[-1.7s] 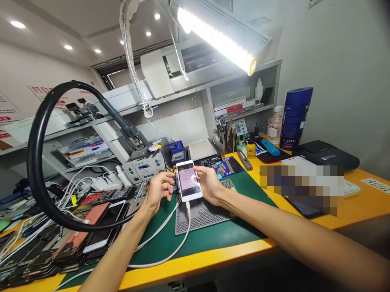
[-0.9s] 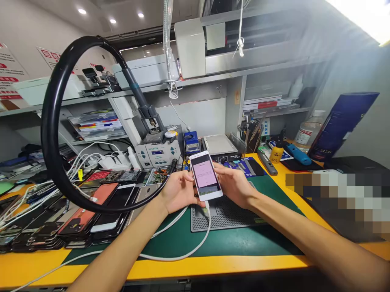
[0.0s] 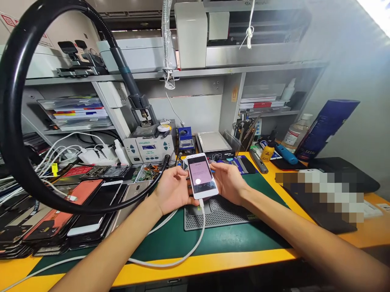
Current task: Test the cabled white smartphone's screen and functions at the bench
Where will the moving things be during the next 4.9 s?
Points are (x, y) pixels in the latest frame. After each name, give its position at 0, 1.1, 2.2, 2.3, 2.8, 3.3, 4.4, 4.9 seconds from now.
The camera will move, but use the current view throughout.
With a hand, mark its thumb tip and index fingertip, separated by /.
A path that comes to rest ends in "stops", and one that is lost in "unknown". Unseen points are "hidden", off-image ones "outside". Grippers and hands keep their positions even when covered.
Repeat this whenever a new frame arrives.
right hand: (210, 164)/(198, 164) (207, 174)/(197, 170) (242, 160)/(240, 159) (241, 163)/(240, 164) (238, 164)/(240, 165) (241, 164)/(241, 164) (243, 166)/(246, 163) (246, 168)/(247, 164)

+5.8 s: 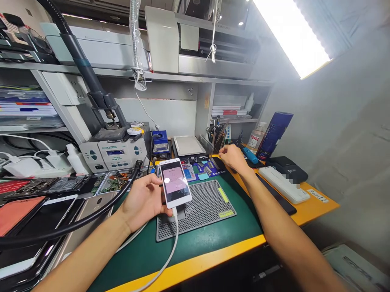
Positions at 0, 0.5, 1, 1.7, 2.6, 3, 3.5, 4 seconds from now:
right hand: (220, 156)/(219, 156) (214, 167)/(213, 168) (214, 165)/(212, 167) (211, 172)/(215, 172) (214, 174)/(216, 174) (213, 171)/(213, 172) stops

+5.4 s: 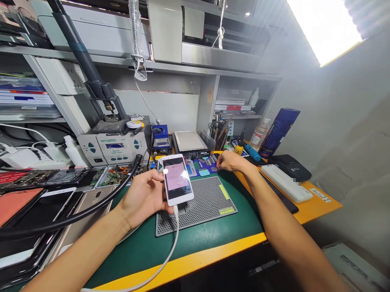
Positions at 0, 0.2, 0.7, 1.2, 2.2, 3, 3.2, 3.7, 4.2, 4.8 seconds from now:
right hand: (223, 169)/(219, 170) (222, 167)/(218, 167) (223, 168)/(217, 168) (217, 168)/(212, 167) (204, 170)/(212, 171) (203, 166)/(212, 168) (208, 162)/(215, 165) (210, 167)/(213, 168) (207, 168)/(213, 168) (217, 166)/(217, 166)

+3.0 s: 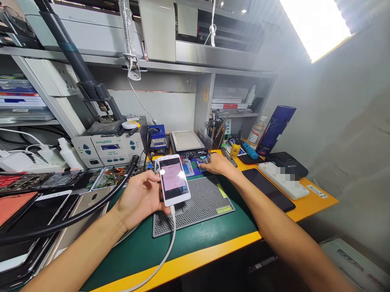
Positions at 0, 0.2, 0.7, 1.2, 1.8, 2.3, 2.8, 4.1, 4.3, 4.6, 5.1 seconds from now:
right hand: (201, 165)/(209, 167) (205, 161)/(212, 164) (208, 167)/(211, 167) (205, 167)/(211, 167) (215, 165)/(214, 165) (216, 169)/(212, 167) (216, 169)/(211, 168) (214, 161)/(210, 161) (215, 161)/(210, 161) (214, 161)/(210, 161) (210, 162)/(209, 164)

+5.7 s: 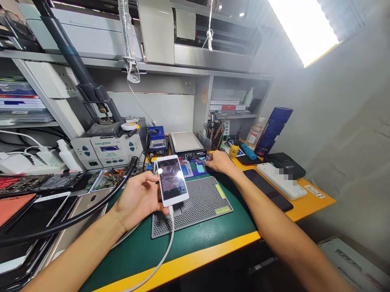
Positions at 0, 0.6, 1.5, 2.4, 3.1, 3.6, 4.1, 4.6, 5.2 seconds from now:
left hand: (163, 177)/(177, 175) (162, 178)/(175, 175) (162, 177)/(175, 176) (157, 172)/(175, 174) (163, 169)/(177, 173) (162, 168)/(179, 171) (163, 169)/(179, 173) (165, 171)/(179, 175) (164, 173)/(177, 172)
right hand: (209, 163)/(210, 165) (208, 163)/(209, 165) (206, 172)/(200, 165) (183, 165)/(176, 170) (176, 163)/(170, 173) (176, 164)/(172, 173) (178, 169)/(174, 173) (179, 171)/(175, 175) (179, 173)/(175, 176)

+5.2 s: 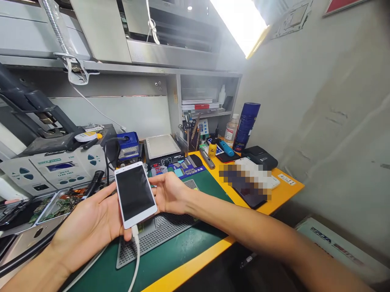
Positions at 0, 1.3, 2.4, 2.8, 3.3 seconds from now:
left hand: (129, 187)/(146, 183) (124, 182)/(149, 187) stops

